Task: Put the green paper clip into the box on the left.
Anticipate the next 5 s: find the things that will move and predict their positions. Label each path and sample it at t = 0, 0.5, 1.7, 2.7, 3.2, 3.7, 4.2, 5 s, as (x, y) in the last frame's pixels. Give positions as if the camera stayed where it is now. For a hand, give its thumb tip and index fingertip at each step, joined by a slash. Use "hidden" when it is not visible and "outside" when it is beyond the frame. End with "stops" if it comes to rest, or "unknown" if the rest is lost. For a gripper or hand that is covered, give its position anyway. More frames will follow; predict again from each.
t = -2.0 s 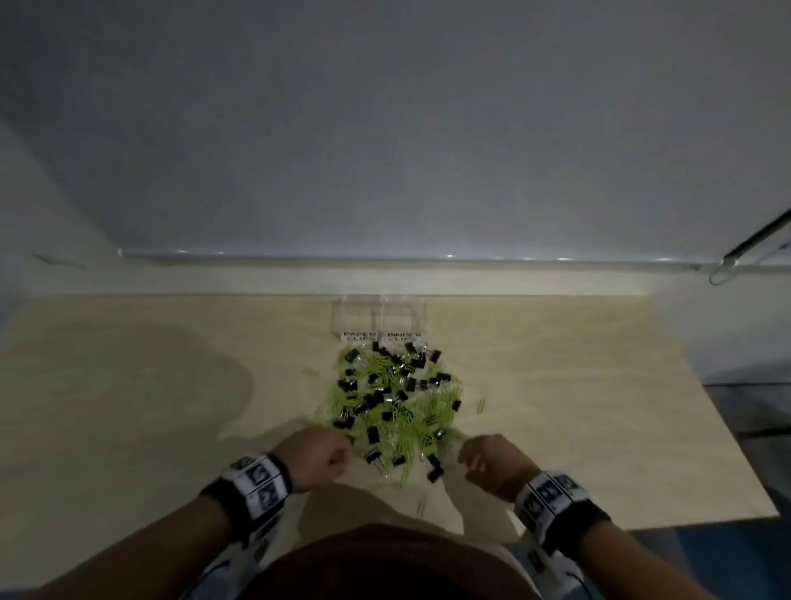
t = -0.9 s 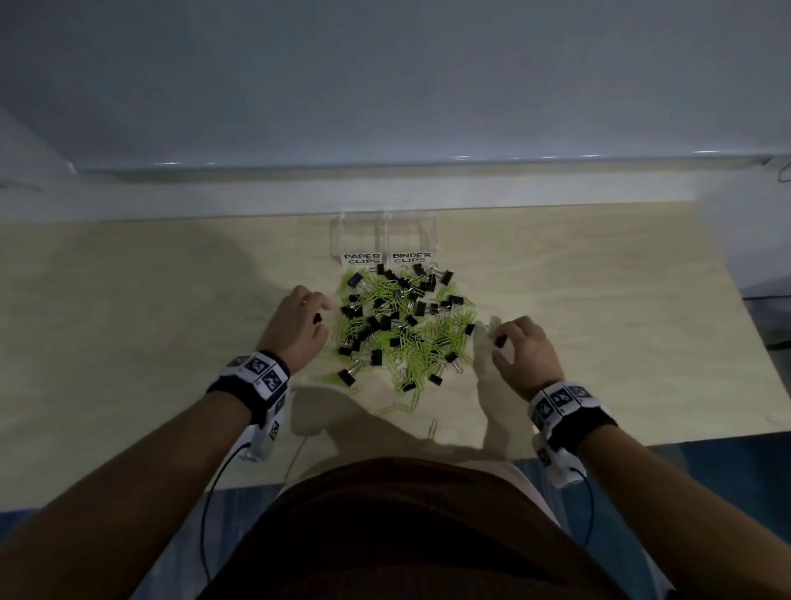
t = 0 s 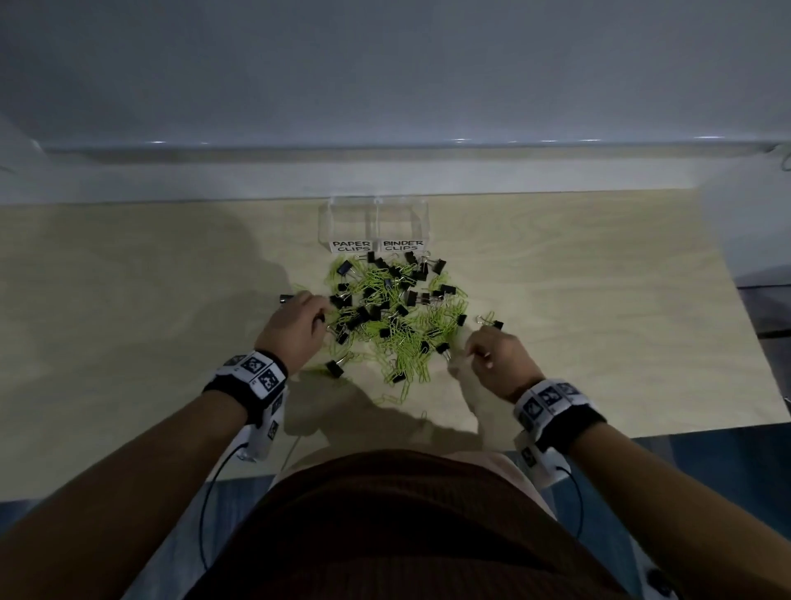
black binder clip: (319, 320) (299, 305) stops
small black binder clip: (476, 351) (490, 341) (490, 341) (490, 341) (490, 341) (490, 341) (490, 341) hidden
bunch of green paper clips: hidden hidden hidden (395, 339) (412, 326) (351, 206) (348, 227) hidden
left hand: (319, 319)/(328, 313) (407, 386)/(410, 367) (377, 337)/(373, 323) (359, 214)/(362, 210) (382, 348)/(374, 322) (355, 330)/(358, 330) (360, 287)/(361, 283) (401, 333)/(405, 317)
right hand: (486, 358)/(470, 360) (429, 379)/(422, 368) (407, 356)/(407, 348) (400, 349)/(398, 342) (416, 332)/(415, 329) (353, 210)/(350, 210) (410, 349)/(411, 349) (436, 327)/(436, 328)

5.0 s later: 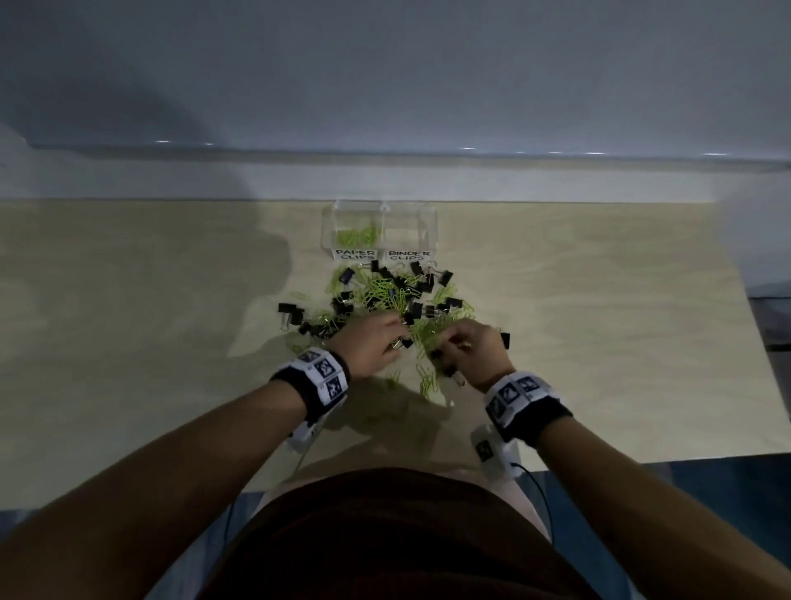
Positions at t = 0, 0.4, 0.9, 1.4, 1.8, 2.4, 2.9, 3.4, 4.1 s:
left hand: (404, 349)/(409, 332) (372, 341)/(382, 319) (350, 216)/(345, 199) (422, 317)/(422, 314) (415, 342)/(420, 334) (431, 347)/(437, 340) (433, 352)/(441, 335) (400, 327)/(395, 327) (415, 340)/(419, 339)
right hand: (441, 343)/(441, 345) (425, 301)/(426, 306) (392, 214)/(386, 217) (473, 343)/(462, 337) (452, 338)/(442, 340) (477, 333)/(465, 332) (449, 384)/(454, 371) (501, 343)/(491, 344) (448, 348)/(442, 340)

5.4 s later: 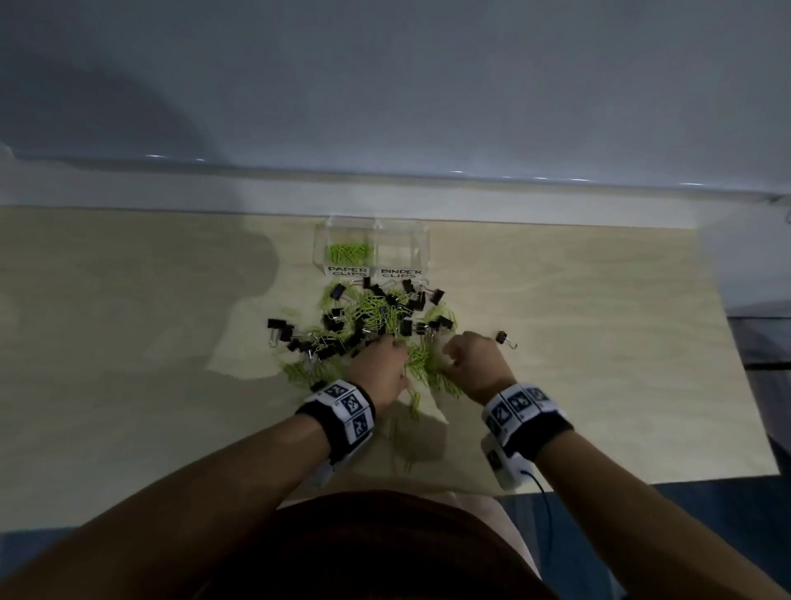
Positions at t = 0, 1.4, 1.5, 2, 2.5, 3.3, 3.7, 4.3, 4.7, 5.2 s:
left hand: (409, 375)/(401, 356) (343, 231)/(348, 224) (351, 240)/(357, 236) (421, 385)/(420, 353) (403, 356)/(407, 349) (346, 227)/(345, 218) (403, 320)/(406, 312) (381, 328)/(376, 309) (402, 318)/(405, 303) (435, 324)/(436, 328)
right hand: (441, 363)/(447, 362) (386, 250)/(375, 242) (409, 275)/(399, 272) (432, 395)/(443, 374) (429, 364)/(429, 369) (358, 228)/(357, 218) (435, 322)/(422, 324) (439, 342)/(447, 332) (464, 331)/(450, 314) (459, 336)/(453, 329)

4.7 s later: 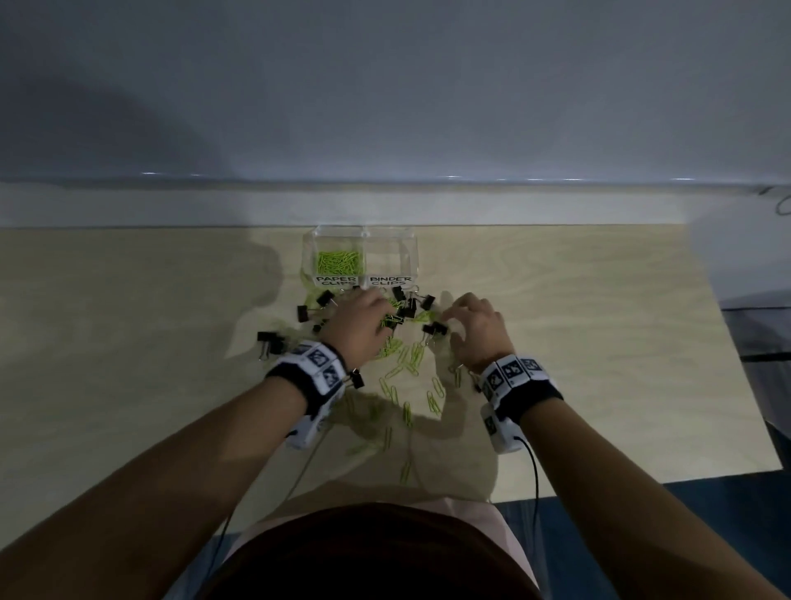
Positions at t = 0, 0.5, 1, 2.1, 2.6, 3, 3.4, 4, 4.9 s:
black binder clip: (490, 367) (490, 367) (490, 367) (490, 367) (491, 371) (514, 367) stops
black binder clip: hidden hidden hidden hidden hidden (472, 299) (459, 283) stops
left hand: (393, 327)/(395, 311) (426, 331)/(428, 335) (437, 342)/(435, 342) (396, 314)/(407, 302) (468, 365)/(467, 358) (465, 314)/(475, 309) (425, 354)/(432, 344) (393, 340)/(387, 314) (385, 344)/(381, 328)
right hand: (456, 337)/(442, 320) (451, 342)/(445, 335) (471, 335)/(474, 328) (471, 308)/(465, 308) (480, 387)/(482, 373) (511, 370)/(506, 365) (447, 369)/(445, 364) (406, 360)/(403, 358) (445, 326)/(438, 323)

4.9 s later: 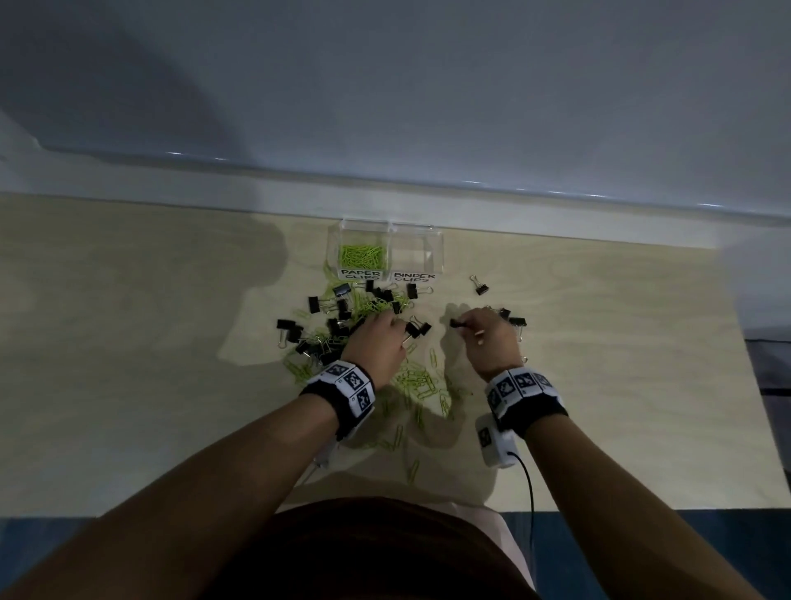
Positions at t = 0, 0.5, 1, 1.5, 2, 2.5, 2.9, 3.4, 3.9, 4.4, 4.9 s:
black binder clip: hidden (377, 319) (258, 300) stops
left hand: (404, 343)/(400, 327) (381, 325)/(383, 309) (380, 340)/(382, 328) (370, 348)/(370, 353) (372, 346)/(370, 339) (367, 332)/(368, 320) (327, 320)/(330, 303) (368, 345)/(370, 330) (357, 345)/(360, 337) (369, 306)/(373, 285) (370, 304)/(370, 305)
right hand: (464, 330)/(458, 327) (433, 336)/(423, 325) (427, 337)/(417, 326) (478, 330)/(468, 325) (421, 344)/(411, 333) (456, 336)/(460, 330) (377, 326)/(384, 310) (392, 300)/(393, 304) (474, 309)/(477, 310) (407, 313)/(396, 292) (427, 307)/(427, 305)

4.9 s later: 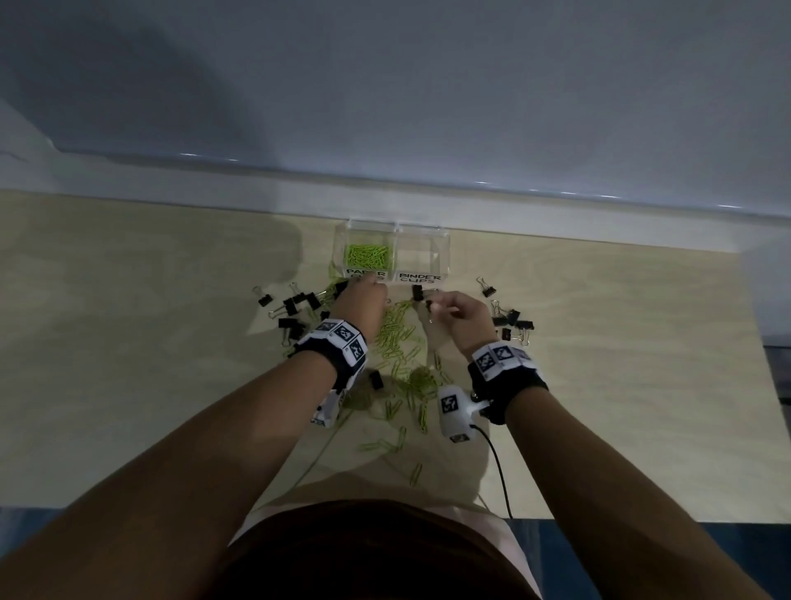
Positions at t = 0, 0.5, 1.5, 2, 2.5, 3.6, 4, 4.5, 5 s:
bunch of green paper clips: hidden (393, 331) (402, 342) (418, 379) (405, 359) (409, 367) (422, 384) (414, 364) (376, 257)
left hand: (376, 305)/(376, 306) (348, 312)/(347, 301) (385, 333)/(397, 322) (407, 393)/(413, 349) (390, 350)/(396, 344) (403, 352)/(406, 325) (404, 399)/(412, 363) (396, 352)/(403, 347) (364, 244)/(364, 238)
right hand: (432, 309)/(432, 307) (438, 311)/(436, 315) (428, 340)/(403, 304) (434, 413)/(431, 341) (433, 357)/(428, 356) (439, 354)/(422, 338) (431, 415)/(434, 351) (432, 370)/(430, 364) (403, 269)/(397, 266)

